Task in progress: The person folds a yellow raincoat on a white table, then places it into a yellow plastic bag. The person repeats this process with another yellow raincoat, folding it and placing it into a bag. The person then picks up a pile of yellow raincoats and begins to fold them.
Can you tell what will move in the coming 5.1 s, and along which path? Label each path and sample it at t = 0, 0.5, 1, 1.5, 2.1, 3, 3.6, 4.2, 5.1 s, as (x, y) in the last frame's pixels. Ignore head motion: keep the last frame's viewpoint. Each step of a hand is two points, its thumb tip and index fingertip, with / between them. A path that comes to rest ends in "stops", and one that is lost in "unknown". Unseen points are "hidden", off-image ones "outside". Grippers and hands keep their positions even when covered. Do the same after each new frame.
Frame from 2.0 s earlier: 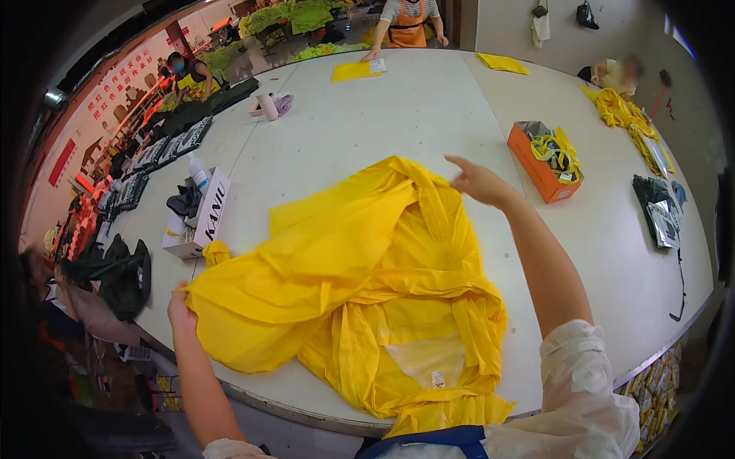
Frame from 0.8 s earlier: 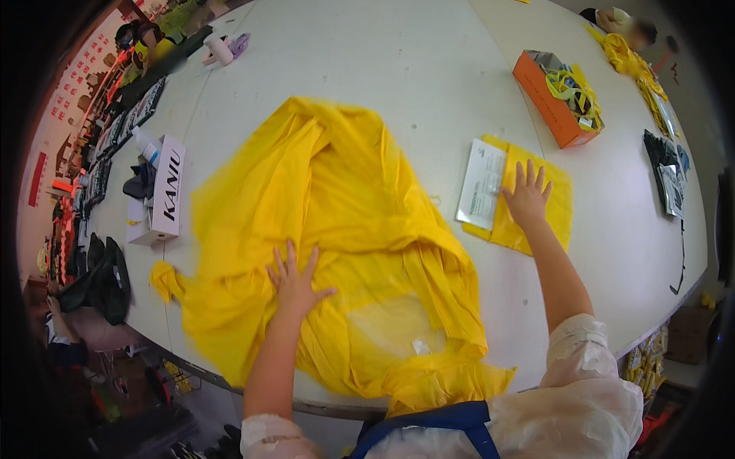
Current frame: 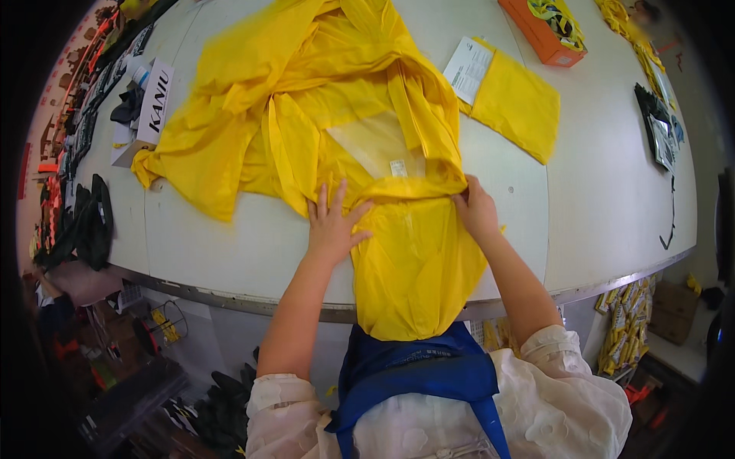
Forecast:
yellow raincoat: (339, 120) (337, 127) (325, 134) (336, 148) (322, 133) (334, 139) (338, 127) stops
left hand: (365, 235)/(367, 206) (389, 333)/(391, 329) (431, 296)/(434, 276) (411, 283)/(436, 253) (411, 320)/(395, 299) (331, 297)/(330, 295) (435, 327)/(437, 318) (391, 308)/(383, 284) (429, 297)/(433, 280)
right hand: (455, 200)/(462, 180) (453, 320)/(448, 301) (476, 289)/(469, 276) (477, 307)/(457, 295) (513, 243)/(508, 234) (470, 297)/(461, 292) (516, 231)/(519, 217) (421, 319)/(420, 288) (451, 297)/(436, 279)

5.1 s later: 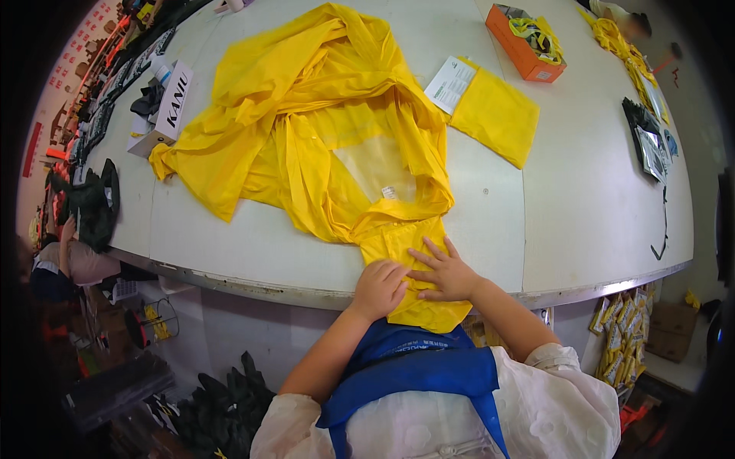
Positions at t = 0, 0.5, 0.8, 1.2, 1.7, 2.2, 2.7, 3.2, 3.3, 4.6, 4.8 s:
yellow raincoat: (327, 129) (329, 131) (321, 132) (325, 129) (325, 126) (323, 128) (314, 132) (311, 132) (309, 133) (318, 147) (319, 146)
left hand: (403, 288)/(407, 271) (405, 280)/(407, 253) (417, 300)/(417, 275) (409, 279)/(408, 266) (406, 273)/(402, 269) (394, 249)/(388, 246) (373, 255)/(371, 233) (362, 249)/(361, 241) (361, 247)/(360, 240) (379, 272)/(369, 275) (382, 259)/(377, 268)
right hand: (426, 290)/(411, 272) (428, 262)/(435, 258) (424, 238)/(426, 221) (430, 249)/(432, 230) (415, 270)/(413, 262) (408, 254)/(407, 239) (411, 240)/(411, 228) (409, 245)/(409, 233) (412, 246)/(412, 234) (406, 244)/(408, 236) (406, 244)/(408, 236)

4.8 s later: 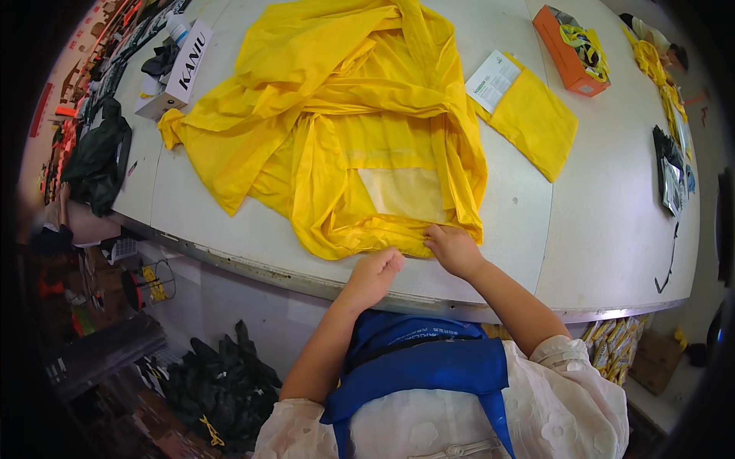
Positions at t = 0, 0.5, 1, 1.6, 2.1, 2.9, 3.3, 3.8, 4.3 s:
yellow raincoat: (347, 126) (350, 125) (348, 125) (345, 123) (348, 123) (345, 126) (347, 126) (360, 151) (339, 180)
left hand: (403, 260)/(396, 267) (407, 205)/(407, 220) (308, 363)/(306, 345) (436, 260)/(437, 239) (432, 266)/(428, 247) (438, 264)/(431, 261) (378, 251)/(375, 252) (419, 292)/(420, 270) (143, 216)/(153, 201)
right hand: (427, 243)/(430, 236) (423, 246)/(429, 239) (423, 247)/(429, 239) (437, 247)/(434, 234) (474, 239)/(476, 233) (452, 261)/(450, 256) (470, 255)/(473, 249) (431, 262)/(427, 240) (416, 198)/(411, 166)

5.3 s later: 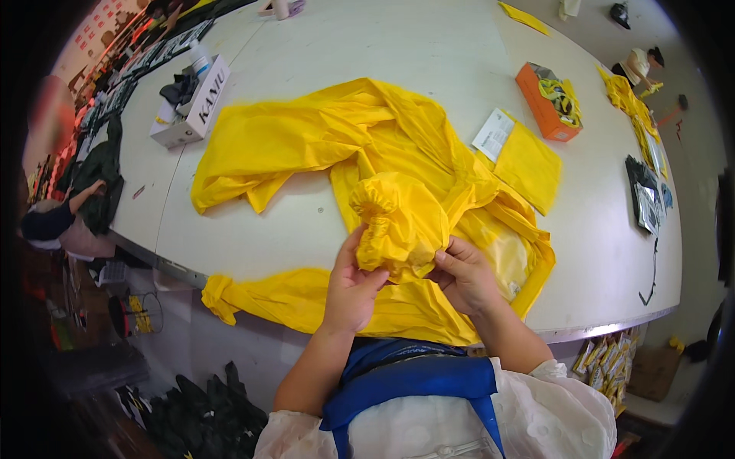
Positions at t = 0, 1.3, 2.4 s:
yellow raincoat: (396, 212) (428, 212) (439, 198)
yellow bag with white label: (520, 160) (520, 158) (589, 243)
left hand: (385, 270)/(357, 222) (95, 347)/(71, 258) (331, 213)/(323, 181)
right hand: (437, 252)/(425, 237) (535, 184)/(545, 182) (572, 188)/(580, 179)

